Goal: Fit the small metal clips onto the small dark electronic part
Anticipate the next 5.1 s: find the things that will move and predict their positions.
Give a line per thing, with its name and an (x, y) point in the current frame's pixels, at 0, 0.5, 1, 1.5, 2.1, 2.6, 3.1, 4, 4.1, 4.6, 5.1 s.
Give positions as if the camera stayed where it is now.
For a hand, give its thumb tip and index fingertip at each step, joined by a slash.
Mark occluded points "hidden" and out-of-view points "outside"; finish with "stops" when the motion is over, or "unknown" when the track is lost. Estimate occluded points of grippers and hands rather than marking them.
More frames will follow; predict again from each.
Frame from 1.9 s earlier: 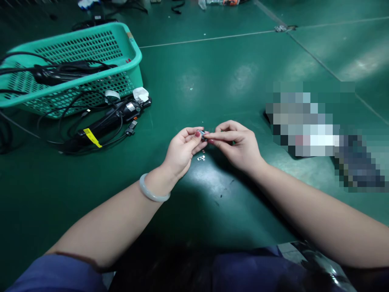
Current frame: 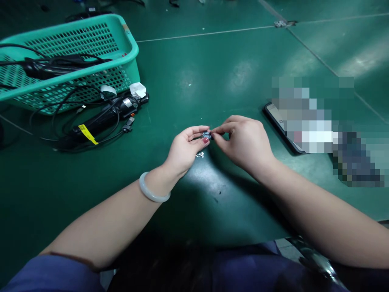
small dark electronic part: (207, 135) (200, 129) (201, 130) (202, 129) (202, 130) (203, 131) (203, 131) (199, 126) (202, 129) (205, 137) (193, 125)
small metal clip: (202, 154) (202, 154) (202, 154) (202, 154) (202, 154) (202, 154) (202, 154) (204, 147) (210, 139) hidden hidden
left hand: (210, 140)/(208, 130) (197, 129)/(199, 123) (200, 132)/(201, 123) (203, 132)/(206, 123) (201, 138)/(213, 131) (207, 131)/(204, 125) (206, 130)/(204, 126) (197, 129)/(197, 121) (202, 132)/(201, 123) (212, 140)/(209, 130) (192, 128)/(193, 119)
right hand: (215, 133)/(212, 135) (214, 141)/(211, 140) (214, 142)/(211, 142) (216, 135)/(211, 133) (214, 139)/(210, 136) (214, 134)/(209, 132) (214, 132)/(205, 126) (209, 146)/(207, 149) (213, 139)/(212, 141) (214, 132)/(210, 135) (202, 139)/(204, 136)

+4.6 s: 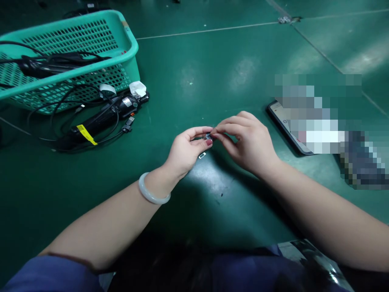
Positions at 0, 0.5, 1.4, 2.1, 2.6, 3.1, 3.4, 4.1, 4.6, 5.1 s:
small dark electronic part: (207, 137) (195, 124) (198, 125) (199, 127) (200, 128) stops
tiny thin metal spring clip: hidden hidden hidden (211, 128) (211, 126) (211, 127) (211, 124) (210, 127) (210, 125) (211, 120)
left hand: (214, 141)/(211, 130) (193, 127)/(194, 118) (197, 129)/(197, 120) (198, 128)/(200, 121) (199, 129)/(201, 121) (199, 130)/(201, 121) (199, 129)/(201, 121) (199, 129)/(202, 121) (201, 130)/(202, 121) (203, 131)/(203, 121)
right hand: (216, 132)/(212, 135) (204, 139)/(205, 135) (206, 138)/(207, 140) (214, 130)/(212, 131) (221, 127)/(211, 127) (218, 128)/(210, 126) (222, 127)/(211, 124) (217, 128)/(209, 127) (217, 127)/(209, 125) (218, 120)/(211, 119)

